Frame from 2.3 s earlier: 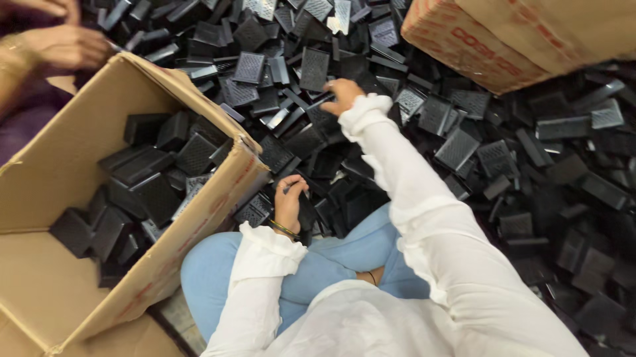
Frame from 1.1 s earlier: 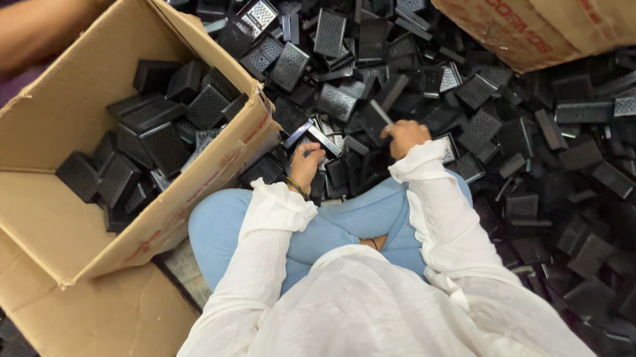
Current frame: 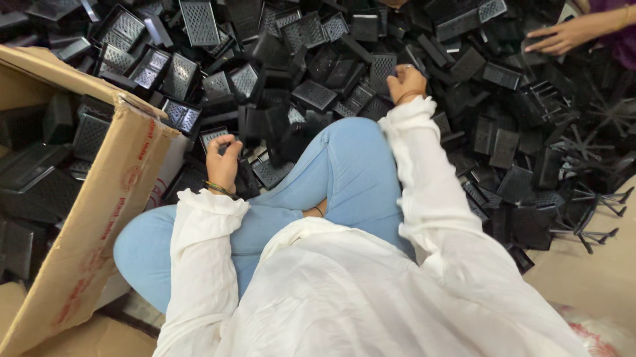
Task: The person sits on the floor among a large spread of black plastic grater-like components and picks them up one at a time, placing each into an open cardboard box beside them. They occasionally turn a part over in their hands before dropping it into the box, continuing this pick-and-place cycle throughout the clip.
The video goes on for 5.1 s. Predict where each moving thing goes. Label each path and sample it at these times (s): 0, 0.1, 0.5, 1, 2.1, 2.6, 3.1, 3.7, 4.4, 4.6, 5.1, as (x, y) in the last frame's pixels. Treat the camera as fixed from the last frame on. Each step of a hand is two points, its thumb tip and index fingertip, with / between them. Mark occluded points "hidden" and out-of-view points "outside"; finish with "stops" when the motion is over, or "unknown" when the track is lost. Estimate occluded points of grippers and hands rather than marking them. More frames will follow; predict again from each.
black plastic grater case: (235, 162) (234, 156) (228, 155) (216, 140) (217, 142) (207, 140) (209, 123) (69, 136) hidden hidden hidden
black plastic grater case: hidden hidden hidden hidden hidden hidden hidden (265, 100) (178, 149) (183, 151) (184, 152)
left hand: (238, 144)/(232, 139) (237, 140)/(230, 134) (231, 137)/(224, 131) (216, 127)/(222, 120) (166, 135)/(200, 114) (199, 128)/(191, 113) (223, 138)/(213, 126) (192, 141)/(209, 136) (154, 136)/(150, 123) (161, 137)/(154, 130) (156, 136)/(158, 132)
right hand: (385, 81)/(394, 73) (387, 73)/(408, 60) (315, 76)/(319, 61) (223, 159)/(212, 133) (217, 162)/(216, 138) (220, 157)/(216, 133) (242, 127)/(235, 118) (268, 114)/(271, 105) (275, 170)/(261, 154) (275, 100)/(269, 95) (261, 159)/(240, 138)

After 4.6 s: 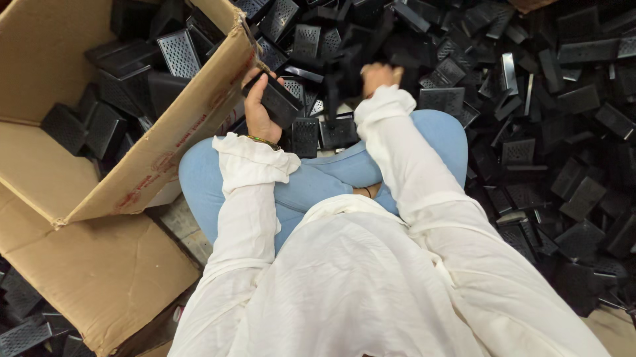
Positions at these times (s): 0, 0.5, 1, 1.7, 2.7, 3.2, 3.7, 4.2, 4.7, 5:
black plastic grater case: (274, 99) (273, 101) (224, 92) (201, 85) (320, 91) (310, 90) (311, 92) (306, 84) (312, 52) outside
left hand: (262, 79)/(256, 70) (256, 76)/(257, 73) (187, 71)/(200, 52) (154, 59)/(169, 34) (313, 74)/(315, 78) (266, 57)/(304, 52) (268, 58)/(304, 53) (302, 58)/(303, 44) (316, 79)/(309, 64) (174, 17)/(196, 11)
right hand: (369, 78)/(365, 71) (337, 132)/(324, 104) (314, 106)/(312, 105) (279, 134)/(262, 132) (331, 89)/(339, 68) (309, 104)/(316, 75) (308, 106)/(312, 76) (316, 93)/(316, 70) (339, 64)/(337, 56) (290, 123)/(280, 104)

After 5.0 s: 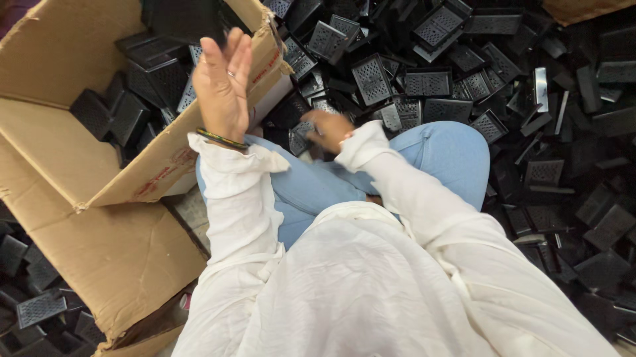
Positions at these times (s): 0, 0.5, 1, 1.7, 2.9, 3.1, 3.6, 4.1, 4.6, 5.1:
black plastic grater case: (185, 16) (162, 9) stops
black plastic grater case: hidden hidden (313, 82) (271, 94) (335, 107) (326, 111) (331, 105) (321, 104) (352, 75) (184, 16)
left hand: (212, 44)/(231, 36) (265, 71)/(276, 71) (324, 92)/(285, 50) (223, 55)/(251, 27) (341, 92)/(343, 93) (295, 74)/(333, 75) (294, 72)/(332, 68) (314, 74)/(327, 58) (354, 108)/(353, 96) (234, 49)/(257, 35)
right hand: (308, 136)/(301, 118) (322, 123)/(322, 121) (322, 121)/(322, 101) (285, 133)/(274, 121) (342, 121)/(360, 96) (345, 113)/(358, 92) (330, 126)/(340, 98) (345, 114)/(338, 105) (376, 91)/(375, 80) (418, 51)/(423, 33)

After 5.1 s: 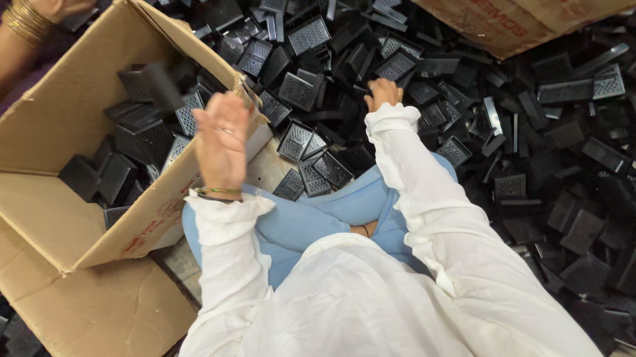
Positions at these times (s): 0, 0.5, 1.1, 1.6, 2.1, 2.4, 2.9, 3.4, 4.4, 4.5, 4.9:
black plastic grater case: (162, 87) (129, 105) stops
black plastic grater case: hidden (337, 144) (323, 154) (323, 141) (310, 156) (312, 152) (314, 133) (273, 100) hidden hidden hidden
black plastic grater plate: hidden hidden (380, 85) (364, 108) (315, 158) hidden hidden hidden hidden hidden hidden
left hand: (203, 115)/(222, 101) (327, 142)/(322, 135) (294, 126)/(286, 124) (331, 154)/(319, 125) (278, 136)/(298, 131) (308, 140)/(303, 136) (318, 137)/(315, 132) (289, 131)/(280, 130) (306, 152)/(301, 134) (312, 162)/(306, 146) (312, 168)/(308, 153)
right hand: (368, 96)/(369, 82) (339, 137)/(336, 123) (373, 100)/(384, 92) (359, 114)/(365, 105) (310, 176)/(315, 156) (312, 175)/(317, 153) (340, 145)/(336, 137) (348, 124)/(347, 117) (332, 131)/(333, 111) (333, 145)/(334, 122) (331, 150)/(338, 132)

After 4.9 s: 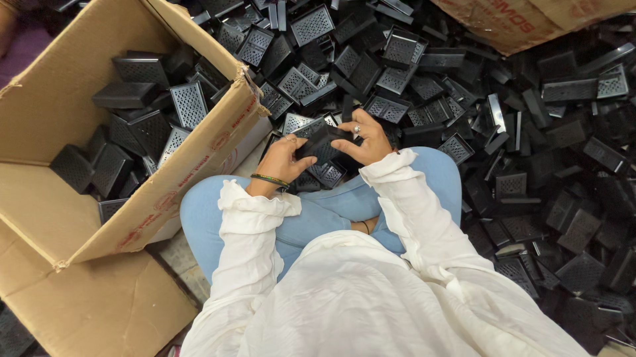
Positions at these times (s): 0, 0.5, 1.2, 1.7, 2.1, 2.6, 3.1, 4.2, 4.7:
black plastic grater case: (320, 141) (322, 144) (154, 107) (164, 128) stops
black plastic grater case: hidden hidden hidden (293, 136) (300, 130) (305, 118) (309, 137) (313, 147) (316, 151)
left hand: (314, 163)/(310, 148) (312, 161)/(307, 144) (203, 118)/(233, 108) (291, 124)/(294, 120) (306, 121)/(298, 114) (311, 119)/(304, 102) (307, 122)/(305, 113) (310, 125)/(310, 125) (311, 128)/(314, 133)
right hand: (334, 146)/(341, 127) (331, 145)/(335, 126) (358, 127)/(358, 122) (320, 144)/(322, 130) (309, 4)/outside outside (354, 77)/(345, 71) (375, 92)/(382, 76) (445, 99)/(457, 87)

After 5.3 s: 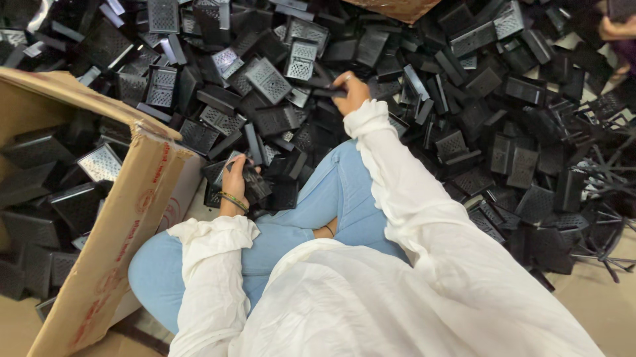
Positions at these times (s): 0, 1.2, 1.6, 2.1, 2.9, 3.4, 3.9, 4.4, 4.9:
black plastic grater case: (250, 178) (241, 177) (246, 162) (235, 168) (233, 167) (224, 162) (75, 210) hidden hidden
black plastic grater case: hidden hidden hidden hidden hidden hidden (259, 113) (221, 172) (225, 172)
left hand: (242, 155)/(245, 157) (220, 153)/(226, 151) (233, 154)/(235, 154) (188, 159)/(223, 143) (227, 155)/(221, 140) (226, 157)/(219, 145) (214, 163)/(210, 153) (209, 162)/(197, 149) (204, 155)/(204, 149)
right hand: (331, 91)/(335, 78) (287, 111)/(283, 99) (246, 177)/(250, 151) (236, 180)/(237, 153) (238, 183)/(236, 159) (253, 165)/(248, 155) (262, 133)/(266, 127) (319, 92)/(331, 76) (261, 148)/(256, 133)

